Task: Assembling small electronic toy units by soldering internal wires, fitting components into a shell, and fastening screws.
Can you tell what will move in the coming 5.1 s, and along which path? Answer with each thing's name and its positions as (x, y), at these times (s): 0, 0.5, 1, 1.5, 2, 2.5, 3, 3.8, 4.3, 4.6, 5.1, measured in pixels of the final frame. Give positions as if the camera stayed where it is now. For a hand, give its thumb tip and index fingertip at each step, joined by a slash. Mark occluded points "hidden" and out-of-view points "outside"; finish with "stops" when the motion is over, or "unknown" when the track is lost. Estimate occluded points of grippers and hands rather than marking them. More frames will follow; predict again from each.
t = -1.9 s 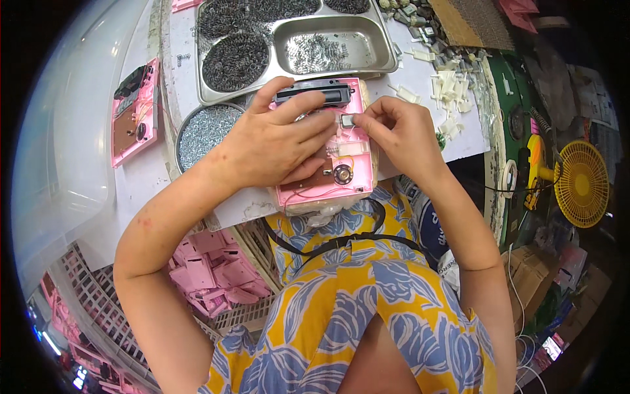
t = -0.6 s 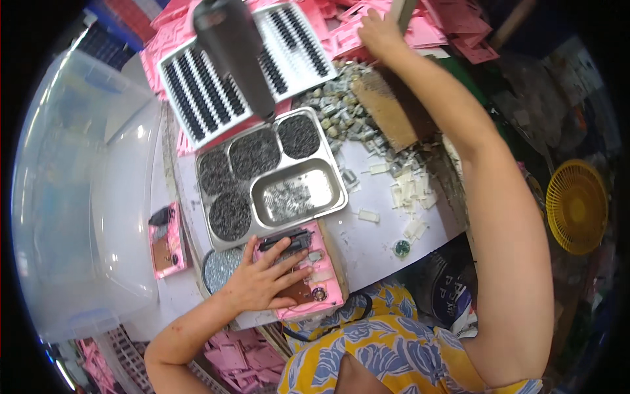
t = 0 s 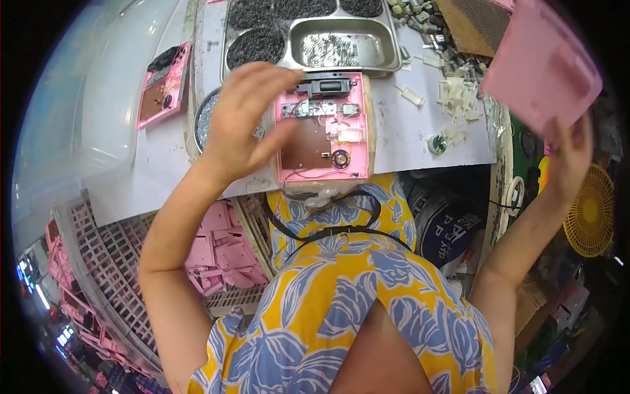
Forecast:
pink plastic back cover: (540, 67) (419, 77) (340, 120) (320, 128) stops
grey electric screwdriver: hidden hidden hidden hidden hidden outside (466, 94) (498, 181) (474, 190) (507, 170) (488, 165)
left hand: (293, 124)/(301, 81) (271, 146)/(261, 119) (317, 149)/(289, 91) (295, 164)/(274, 133) (248, 128)/(240, 126) (236, 111)/(231, 111) (316, 156)/(316, 153) (233, 107)/(230, 107) (270, 136)/(265, 132) (356, 185)/(346, 182) (349, 177)/(348, 172)
right hand: (557, 114)/(566, 94) (458, 109)/(447, 78) (377, 150)/(397, 105) (355, 152)/(356, 112) unknown

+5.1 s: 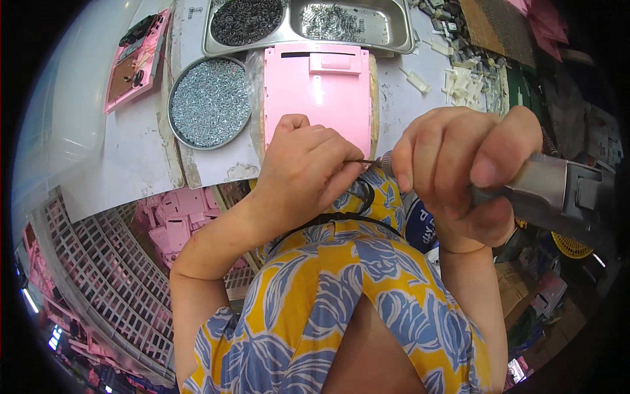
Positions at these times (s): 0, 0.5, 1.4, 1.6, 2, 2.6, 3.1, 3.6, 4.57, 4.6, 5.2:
grey electric screwdriver: (522, 179) (511, 105) (531, 114) (510, 38) (487, 17) (487, 60) outside outside (401, 32) (402, 33) (413, 43)
left hand: (351, 164)/(352, 160) (346, 129)/(328, 133) (344, 121)/(344, 111) (224, 89)/(216, 86) (228, 103)/(224, 102) (298, 129)/(293, 121) (230, 106)/(223, 99) (247, 108)/(238, 108) (229, 97)/(224, 99) (228, 94)/(222, 98) (278, 145)/(266, 136)
right hand: (511, 245)/(489, 166) (465, 94)/(455, 71) (505, 97)/(483, 64) (445, 8)/outside outside (440, 1)/outside outside outside (209, 94)/(234, 61) (209, 99)/(232, 66) (175, 114)/(186, 60)

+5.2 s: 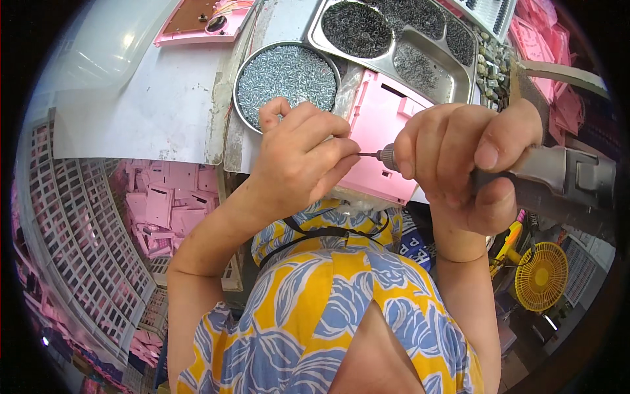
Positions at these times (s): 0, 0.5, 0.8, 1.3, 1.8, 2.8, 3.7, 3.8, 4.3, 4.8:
pink plastic back cover: (382, 133) (382, 133) (382, 133) (398, 207) hidden hidden hidden hidden hidden hidden
grey electric screwdriver: (527, 175) (482, 202) (436, 235) (559, 220) (557, 159) hidden (487, 105) stops
pink toy shell with electronics: (205, 19) (205, 19) (205, 19) (205, 19) (205, 19) (380, 152) (383, 145) (383, 146) (388, 151) (388, 151)
small round speaker: (217, 24) (217, 24) (217, 24) (217, 24) (217, 24) (366, 181) (384, 174) (384, 176) (386, 184) (385, 184)
left hand: (349, 163)/(348, 153) (322, 170)/(347, 154) (337, 151)/(355, 136) (410, 197)/(422, 187) (169, 212)/(167, 203) (327, 205)/(344, 196) (386, 189)/(400, 177) (386, 196)/(402, 187) (362, 218)/(379, 206) (357, 204)/(376, 193)
right hand: (516, 201)/(492, 140) (363, 217)/(387, 188) (326, 228)/(346, 209) (589, 267)/(592, 240) (581, 178)/(573, 143) (408, 181)/(412, 160) (426, 161)/(429, 159) (430, 176)/(431, 171) (400, 199)/(407, 187) (395, 194)/(399, 183)

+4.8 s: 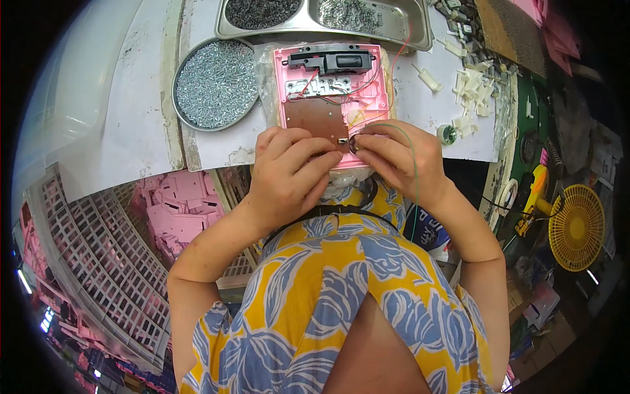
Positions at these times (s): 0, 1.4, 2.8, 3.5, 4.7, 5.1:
left hand: (323, 172)/(335, 155) (306, 170)/(301, 167) (301, 193)/(300, 180) (292, 181)/(294, 169) (303, 196)/(303, 185) (295, 195)/(297, 184)
right hand: (364, 153)/(363, 139) (350, 186)/(348, 159) unknown

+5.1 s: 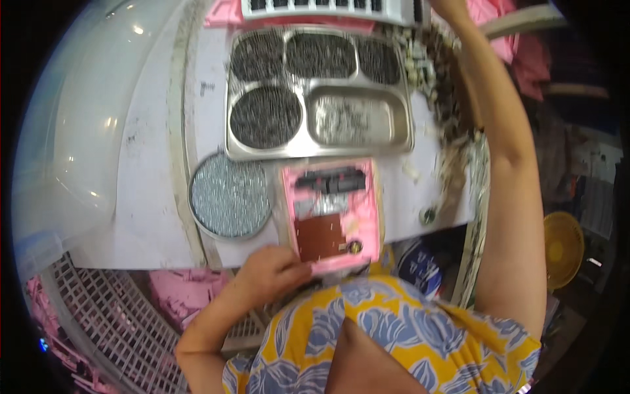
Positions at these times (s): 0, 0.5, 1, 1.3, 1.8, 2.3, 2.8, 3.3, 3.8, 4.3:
white plastic latch: (411, 170) (411, 170) (411, 170) (411, 170) (426, 177) (428, 232) (402, 250) (424, 231) (375, 228) (364, 230)
small metal spring: hidden hidden hidden hidden hidden hidden (366, 241) (399, 223) (354, 227) hidden
left hand: (305, 282)/(307, 275) (311, 259)/(313, 250) (352, 229)/(348, 225) (347, 234)/(343, 234) (375, 116)/(358, 106) (377, 229)/(380, 217) (362, 243)/(369, 243) (345, 222)/(342, 217) (339, 246)/(343, 240) (345, 247)/(349, 241)
right hand: outside (386, 203)/(384, 196) (399, 225)/(395, 220) (424, 181)/(428, 166) (432, 188)/(435, 173) (428, 240)/(434, 223) (408, 253)/(411, 240) (422, 236)/(427, 222) (385, 229)/(384, 218) (371, 230)/(370, 221)

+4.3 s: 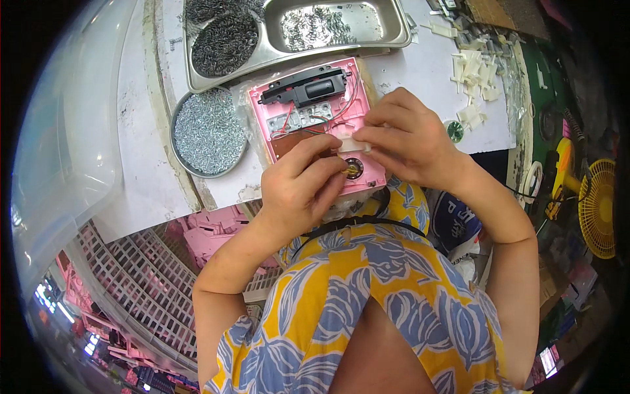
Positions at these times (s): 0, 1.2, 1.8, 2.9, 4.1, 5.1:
small grey plastic button: hidden (440, 75) (491, 92) (451, 127) (404, 174) (426, 125)
left hand: (341, 171)/(341, 162) (421, 78)/(412, 66) outside (448, 87)/(446, 73) (380, 182)/(386, 174) (331, 120)/(328, 109)
right hand: (371, 148)/(363, 134) (435, 88)/(446, 67) (489, 106)/(487, 75) (455, 140)/(450, 114) (401, 191)/(406, 146) (423, 143)/(426, 117)

